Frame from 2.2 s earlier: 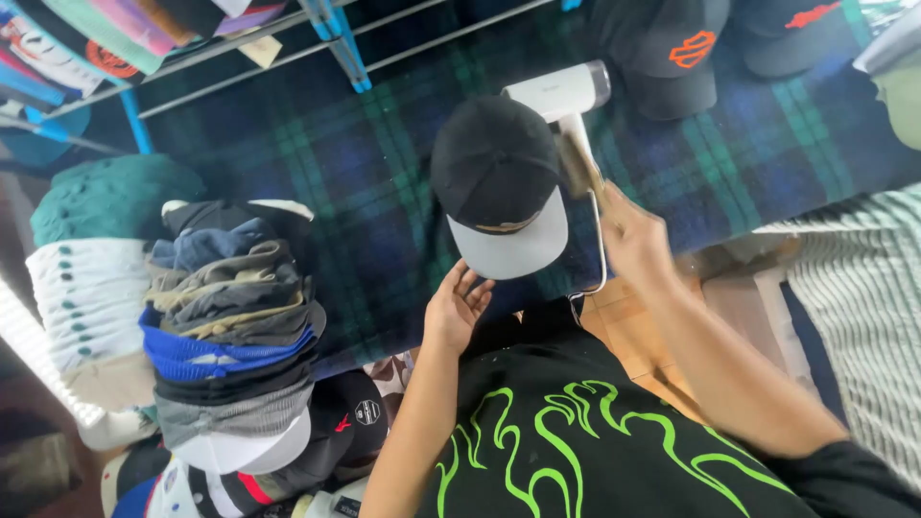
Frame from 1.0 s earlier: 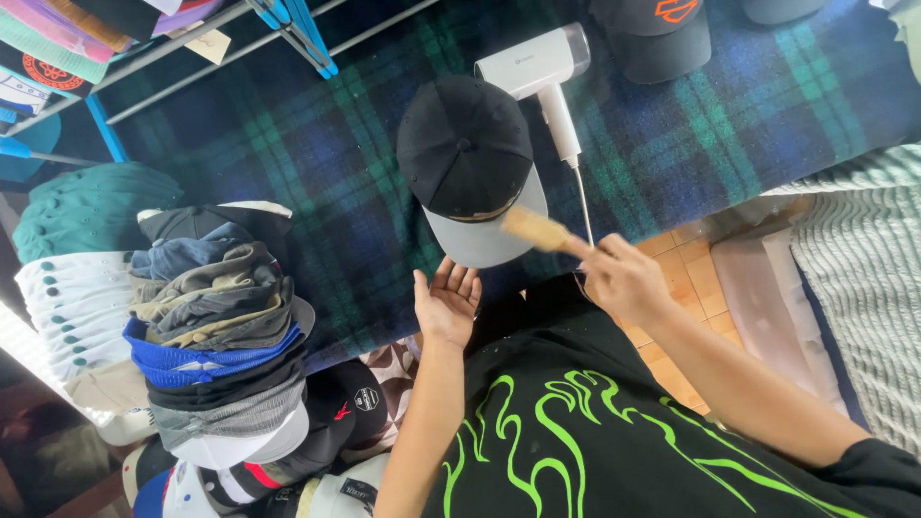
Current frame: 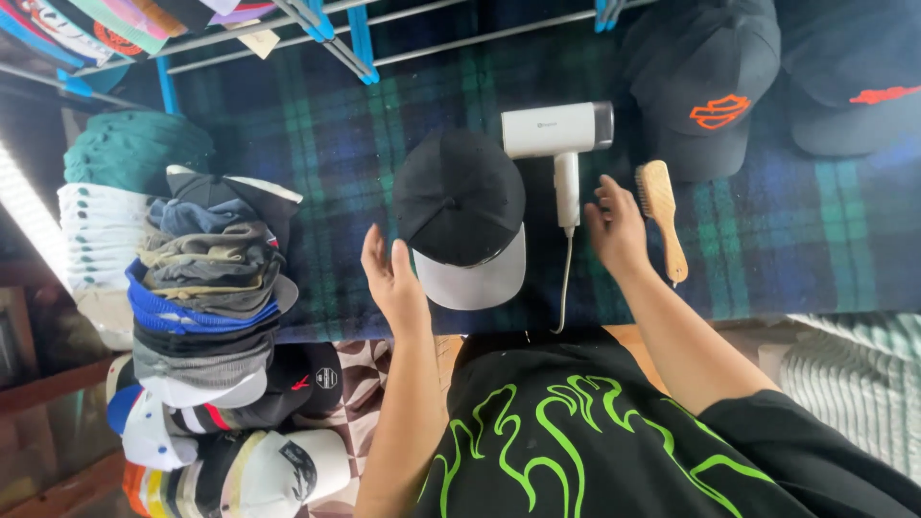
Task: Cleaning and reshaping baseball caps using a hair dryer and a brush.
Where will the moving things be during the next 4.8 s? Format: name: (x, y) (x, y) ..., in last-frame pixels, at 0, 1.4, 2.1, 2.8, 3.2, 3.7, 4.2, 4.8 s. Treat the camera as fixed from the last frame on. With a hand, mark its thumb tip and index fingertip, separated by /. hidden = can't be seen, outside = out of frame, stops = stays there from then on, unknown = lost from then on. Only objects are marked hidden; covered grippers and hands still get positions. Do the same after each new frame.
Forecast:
black cap with gray brim and fish logo: (460, 216) (483, 205) (474, 207) (464, 230) (459, 234) (473, 268) (440, 225) (458, 219)
white handheld steamer dryer: (558, 132) (563, 96) (521, 69) (405, 130) (333, 177) (306, 253) (352, 110) (489, 61)
left hand: (400, 245)/(373, 230) (465, 188)/(445, 159) (424, 200)/(416, 175) (407, 252)/(406, 238) (418, 272)/(416, 256) (438, 283)/(434, 268) (414, 291)/(419, 275) (429, 285)/(435, 276)
right hand: (589, 207)/(605, 179) (603, 167)/(603, 109) (590, 141)/(566, 67) (500, 160)/(441, 102) (426, 183)/(357, 149) (351, 241)/(348, 237) (372, 90)/(389, 85) (547, 107)/(536, 61)

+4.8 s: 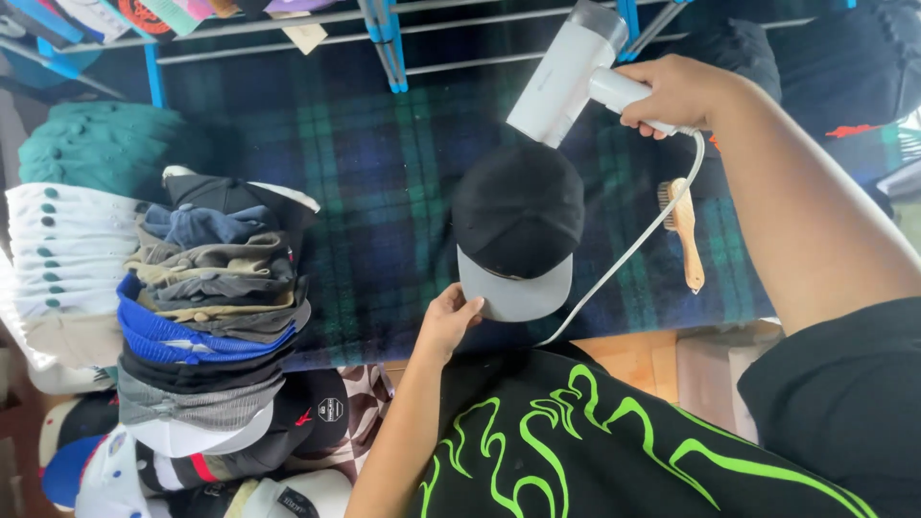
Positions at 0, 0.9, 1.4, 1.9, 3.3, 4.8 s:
white handheld steamer dryer: (570, 76) (639, 213) (643, 242) (636, 281) (412, 311) (586, 328)
left hand: (479, 299)/(480, 290) (480, 283)/(469, 279) (489, 282)/(472, 278) (487, 284)/(481, 277) (427, 318)/(437, 324) (613, 363)/(552, 322)
right hand: (631, 122)/(611, 80) (646, 272)/(641, 249) (630, 297)/(634, 278) (600, 325)/(605, 314) (568, 273)/(559, 259) (520, 195)/(505, 170)

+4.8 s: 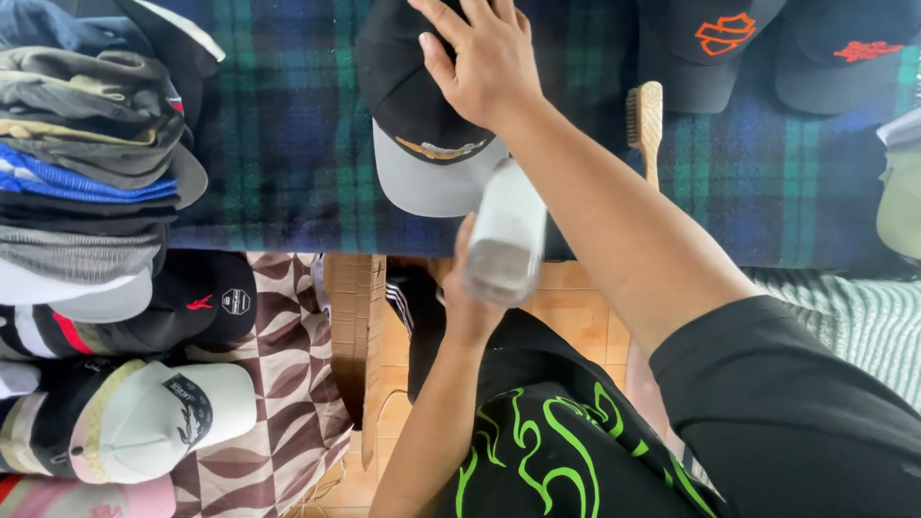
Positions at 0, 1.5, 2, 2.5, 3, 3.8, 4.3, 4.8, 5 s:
white handheld steamer dryer: (507, 233) (503, 204) (317, 160) (356, 196) (419, 226) (417, 229) (368, 215) (544, 175) (516, 207)
left hand: (530, 278)/(468, 220) (492, 239)/(449, 186) (358, 184)/(324, 183) (398, 213)/(383, 221) (455, 253)/(439, 263) (446, 261)/(411, 255) (406, 240)/(374, 224) (551, 215)/(510, 160) (509, 249)/(466, 192)
right hand: (431, 34)/outside (422, 59)/outside stops

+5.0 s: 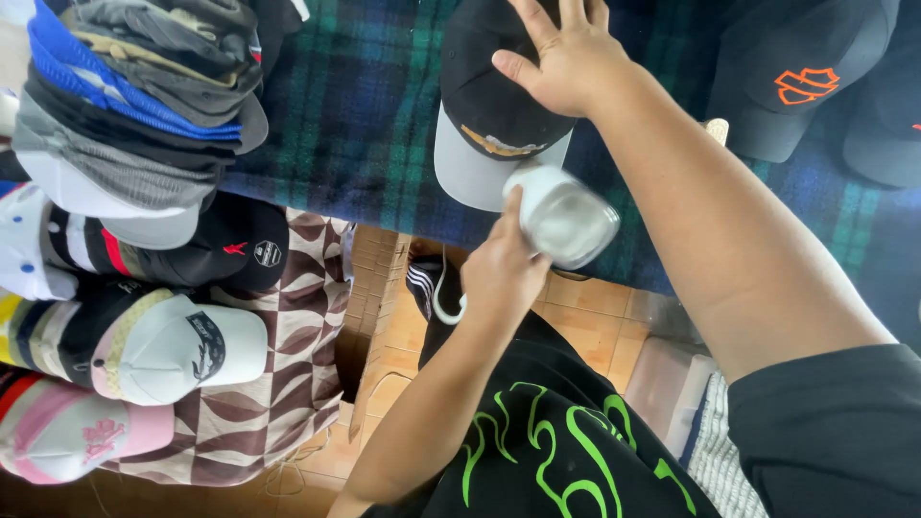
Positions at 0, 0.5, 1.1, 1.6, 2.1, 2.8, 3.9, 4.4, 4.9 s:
white handheld steamer dryer: (561, 214) (387, 161) (408, 168) (585, 193) (473, 212) (497, 271) (644, 146) (644, 158) (644, 158)
left hand: (545, 253)/(516, 190) (417, 187)/(403, 187) (445, 197)/(420, 186) (582, 232)/(549, 170) (478, 247)/(437, 197) (497, 307)/(484, 259) (420, 189)/(418, 174) (444, 158)/(448, 153) (447, 151)/(459, 137)
right hand: (502, 56)/outside (503, 54)/outside (502, 53)/outside (502, 51)/outside (502, 51)/outside (593, 292)/(576, 265) (699, 179)/(642, 152) (575, 210)/(587, 206) (540, 199)/(557, 189)

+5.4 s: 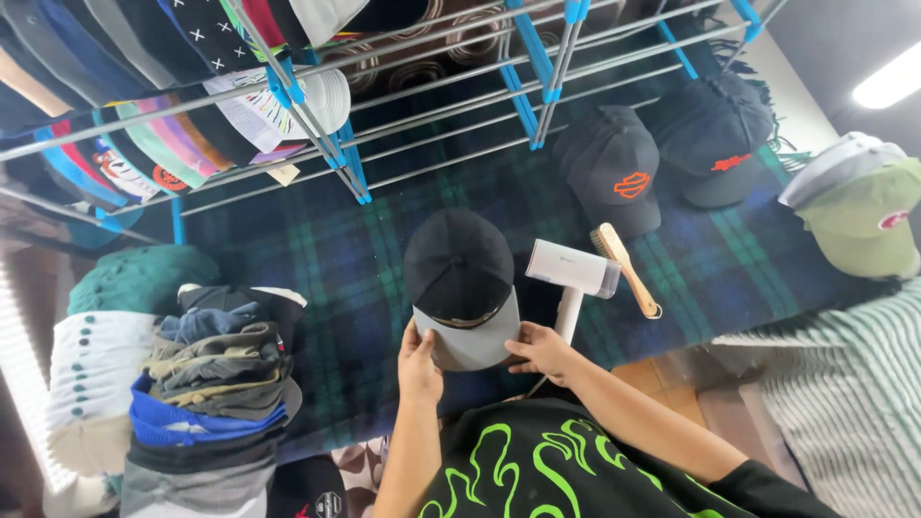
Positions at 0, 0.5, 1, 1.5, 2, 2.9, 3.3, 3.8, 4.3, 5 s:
black cap with gray brim and fish logo: (462, 286) (474, 270) (439, 273) (418, 285) (408, 278) (419, 239) (416, 217) (395, 173) (345, 164) (389, 163)
white handheld steamer dryer: (573, 272) (573, 272) (573, 272) (574, 266) (585, 258) (562, 234) (561, 190) (540, 151) (526, 151) (555, 171)
left hand: (430, 330)/(421, 313) (467, 320)/(442, 300) (506, 301)/(490, 298) (496, 323)/(468, 320) (474, 332)/(453, 327) (497, 311)/(489, 293) (500, 291)/(489, 272) (472, 251)/(462, 224) (452, 248)/(443, 226) (484, 255)/(470, 229)
right hand: (504, 343)/(504, 332) (529, 325)/(520, 305) (524, 373)/(501, 332) (565, 299)/(586, 293) (583, 306)/(591, 293) (574, 309)/(590, 273) (565, 274)/(594, 256) (553, 232)/(564, 203) (547, 234)/(563, 208) (566, 257)/(591, 247)

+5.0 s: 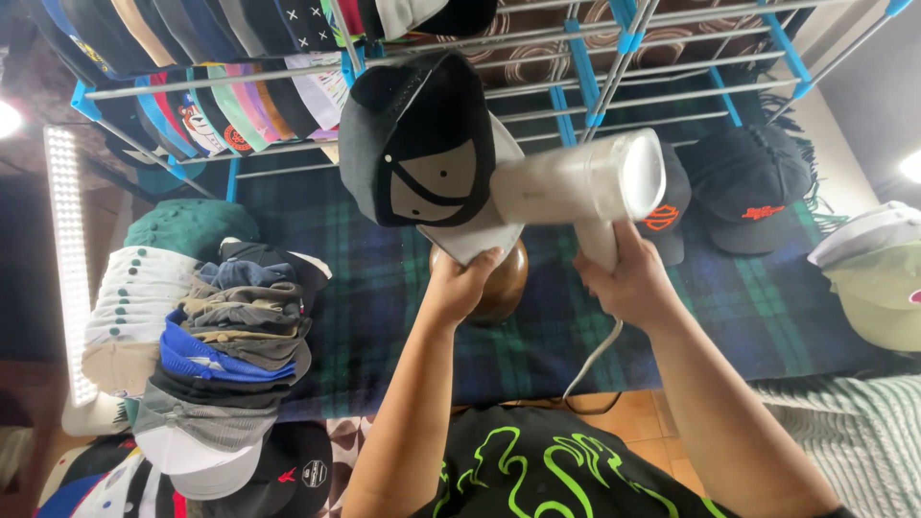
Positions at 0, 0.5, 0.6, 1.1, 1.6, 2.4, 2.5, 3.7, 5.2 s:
black cap with gray brim and fish logo: (429, 152) (449, 157) (460, 161) (443, 154) (462, 194) (439, 231) (437, 232) (556, 200) (512, 251)
white handheld steamer dryer: (578, 183) (557, 224) (555, 226) (555, 231) (605, 194) (567, 255) (568, 253) (575, 315) (575, 315)
left hand: (499, 250)/(491, 224) (507, 275)/(503, 239) (515, 280)/(508, 242) (501, 272)/(497, 233) (503, 312)/(517, 283) (482, 307)/(481, 315) (481, 307)/(479, 315) (485, 263)/(462, 233) (432, 239)/(463, 232)
right hand: (576, 264)/(601, 258) (570, 293)/(580, 271) (565, 294)/(578, 272) (563, 300)/(574, 281) (594, 261)/(618, 262) (556, 281)/(559, 287) (556, 279)/(559, 285) (611, 217)/(595, 216) (573, 251)/(562, 263)

